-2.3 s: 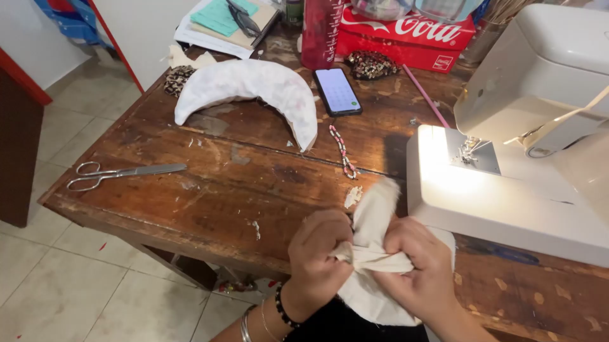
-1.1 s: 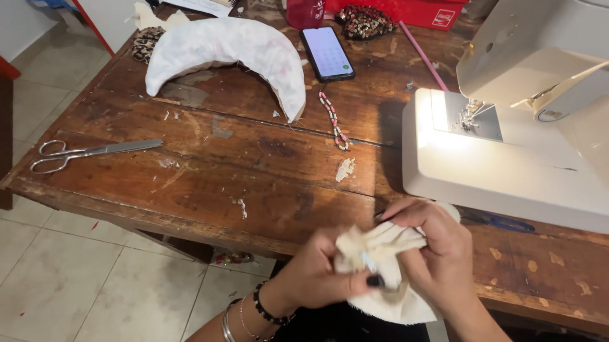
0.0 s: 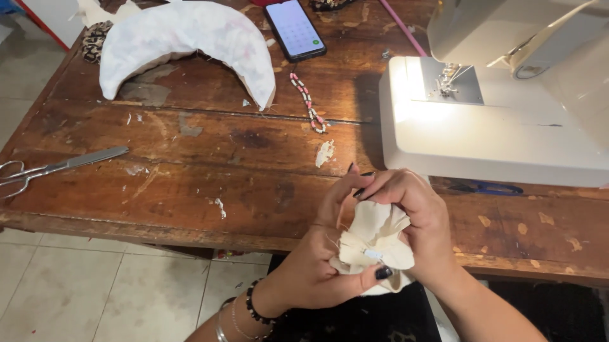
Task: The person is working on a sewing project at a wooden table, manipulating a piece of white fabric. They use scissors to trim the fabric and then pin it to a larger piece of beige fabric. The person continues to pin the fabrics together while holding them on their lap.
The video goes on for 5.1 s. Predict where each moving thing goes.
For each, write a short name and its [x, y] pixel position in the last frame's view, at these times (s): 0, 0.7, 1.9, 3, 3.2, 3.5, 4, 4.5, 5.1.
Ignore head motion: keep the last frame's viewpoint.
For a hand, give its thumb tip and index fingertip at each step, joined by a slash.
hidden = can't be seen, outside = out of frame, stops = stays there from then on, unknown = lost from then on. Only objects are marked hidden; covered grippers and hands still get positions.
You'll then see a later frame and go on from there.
cream fabric piece: [375, 247] [378, 240] [285, 89] [296, 85] [305, 79] [310, 92] [307, 57] [282, 99] [266, 66]
left hand: [383, 266]/[377, 272] [393, 269]/[392, 245] [264, 69]/[273, 59] [287, 66]/[276, 65] [305, 90]/[301, 69] [308, 101]/[301, 63] [321, 95]/[302, 86] [256, 45]/[257, 24] [258, 85]/[270, 49]
right hand: [366, 217]/[372, 208] [368, 207]/[379, 205] [286, 63]/[274, 41] [296, 54]/[291, 38] [299, 58]/[299, 38] [298, 72]/[299, 49] [327, 20]/outside [301, 102]/[296, 108] [298, 54]/outside

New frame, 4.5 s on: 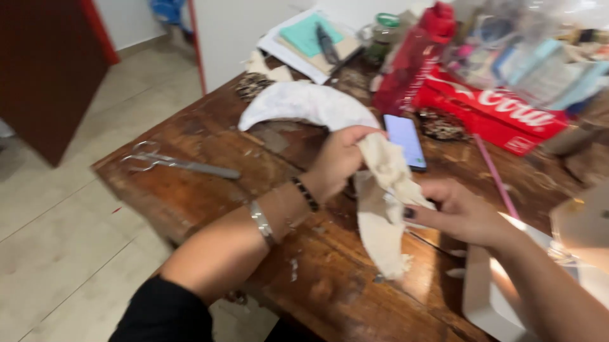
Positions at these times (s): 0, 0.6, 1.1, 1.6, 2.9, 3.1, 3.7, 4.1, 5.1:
cream fabric piece: [384, 201] [404, 182] [409, 164] [404, 181] [401, 185] [409, 178] outside outside outside
left hand: [379, 150]/[388, 135] [391, 193]/[414, 171] [383, 154]/[366, 167] [384, 143]/[393, 128] [393, 166]/[389, 161] [400, 175]/[388, 183] outside outside outside
right hand: [407, 215]/[396, 215] [430, 182]/[433, 130] [455, 162]/[437, 141] [437, 185]/[420, 170] [399, 203]/[406, 179] [409, 184]/[413, 151] outside outside outside

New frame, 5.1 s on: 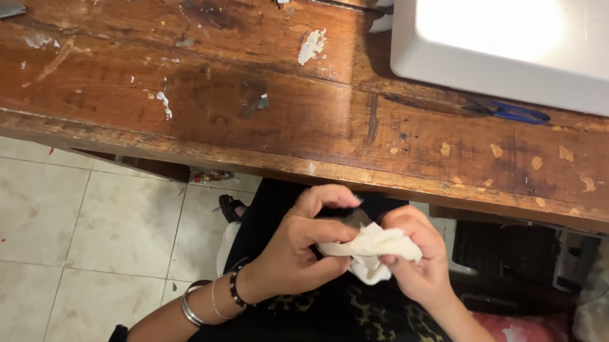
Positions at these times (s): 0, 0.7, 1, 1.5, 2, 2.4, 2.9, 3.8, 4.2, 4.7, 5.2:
cream fabric piece: [371, 247] [353, 241] [358, 259] [356, 252] [349, 230] [342, 248] [325, 202] [364, 241] [278, 119] [157, 56] [24, 83]
silver scissors: [10, 10] [10, 10] [10, 10] [10, 10] [10, 10] [10, 10] [10, 10] [10, 10] [10, 10] [10, 10] outside
left hand: [348, 253]/[358, 240] [339, 267]/[335, 264] [367, 319]/[378, 279] [370, 302]/[376, 260] [330, 242]/[337, 229] [329, 266]/[337, 256] [307, 222]/[310, 187] [319, 293]/[287, 281] [108, 152]/[81, 140] [192, 193]/[179, 180] [87, 119]/[91, 106]
right hand: [384, 255]/[379, 242] [362, 238]/[362, 232] [359, 251]/[363, 233] [356, 241]/[356, 233] [363, 225]/[364, 210] [355, 228]/[350, 213] [372, 209]/[360, 200] [494, 185]/[412, 160] outside/[390, 17] outside [30, 40]/[25, 18]

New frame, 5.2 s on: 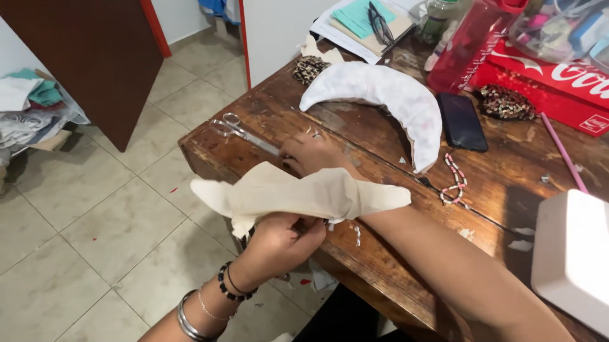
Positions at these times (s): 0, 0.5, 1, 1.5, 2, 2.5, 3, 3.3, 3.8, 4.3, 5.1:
cream fabric piece: [300, 196] [321, 188] [342, 187] [354, 193] [401, 187] [390, 209] [410, 250] [404, 250] [456, 333] [441, 325] [473, 330]
silver scissors: [250, 139] [281, 143] [561, 234] [559, 225] outside outside outside outside [502, 301] outside outside
left hand: [320, 228]/[320, 220] [340, 223]/[331, 232] [371, 217]/[350, 232] [331, 175]/[346, 164] [373, 221]/[368, 233] [364, 263]/[338, 255] [415, 214]/[388, 201] [395, 213]/[371, 211] [463, 325]/[439, 330] [453, 288]/[449, 217] [504, 310]/[528, 316]
right hand: [281, 160]/[285, 149] [323, 160]/[325, 157] [598, 139]/[549, 148] [514, 202]/[498, 220] [481, 188]/[478, 204] [497, 139]/[506, 133] outside outside [504, 328]/[504, 290] outside/[496, 314] [479, 337]/outside

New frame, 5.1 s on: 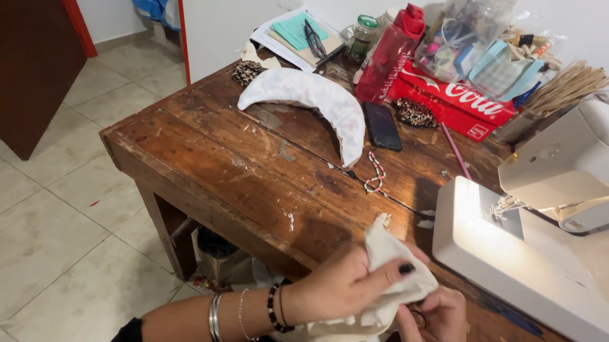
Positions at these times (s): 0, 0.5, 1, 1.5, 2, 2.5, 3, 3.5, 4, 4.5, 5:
cream fabric piece: [385, 285] [374, 288] [386, 300] [386, 303] [388, 302] [376, 296] [380, 295] [366, 291] [377, 291] [370, 289] [376, 294]
left hand: [407, 263]/[425, 268] [388, 242]/[404, 233] [405, 272]/[426, 274] [389, 286]/[411, 276] [392, 293]/[386, 291] [387, 266]/[375, 285] [392, 276]/[369, 300] [377, 247]/[388, 238] [385, 261]/[359, 267] [381, 259]/[377, 247] [386, 264]/[364, 269]
right hand: [398, 306]/[425, 309] [392, 306]/[421, 309] [401, 313]/[431, 321] [393, 318]/[418, 325] [389, 312]/[421, 324] [397, 314]/[419, 318] [387, 307]/[426, 263] [392, 309]/[397, 288] [397, 303]/[397, 289] [393, 304]/[397, 294] [398, 309]/[398, 305]

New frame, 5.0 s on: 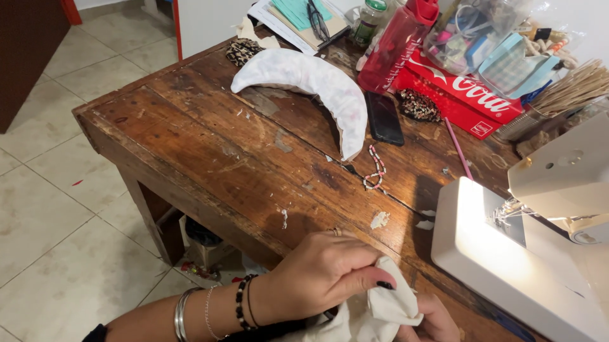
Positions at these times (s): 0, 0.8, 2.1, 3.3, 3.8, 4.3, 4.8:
cream fabric piece: [376, 310] [374, 305] [383, 309] [390, 317] [387, 322] [381, 324] [391, 327]
silver scissors: hidden hidden hidden [438, 246] [408, 267] [402, 261] [430, 265]
left hand: [389, 278]/[363, 280] [387, 266]/[355, 269] [389, 279]/[359, 278] [377, 250]/[389, 234] [371, 252]/[387, 259] [375, 255]/[386, 254] [391, 269]/[402, 251]
right hand: [394, 315]/[393, 310] [393, 307]/[398, 298] [395, 317]/[419, 291] [401, 247]/[435, 288] [387, 258]/[393, 248] [397, 260]/[394, 250] [400, 266]/[402, 268]

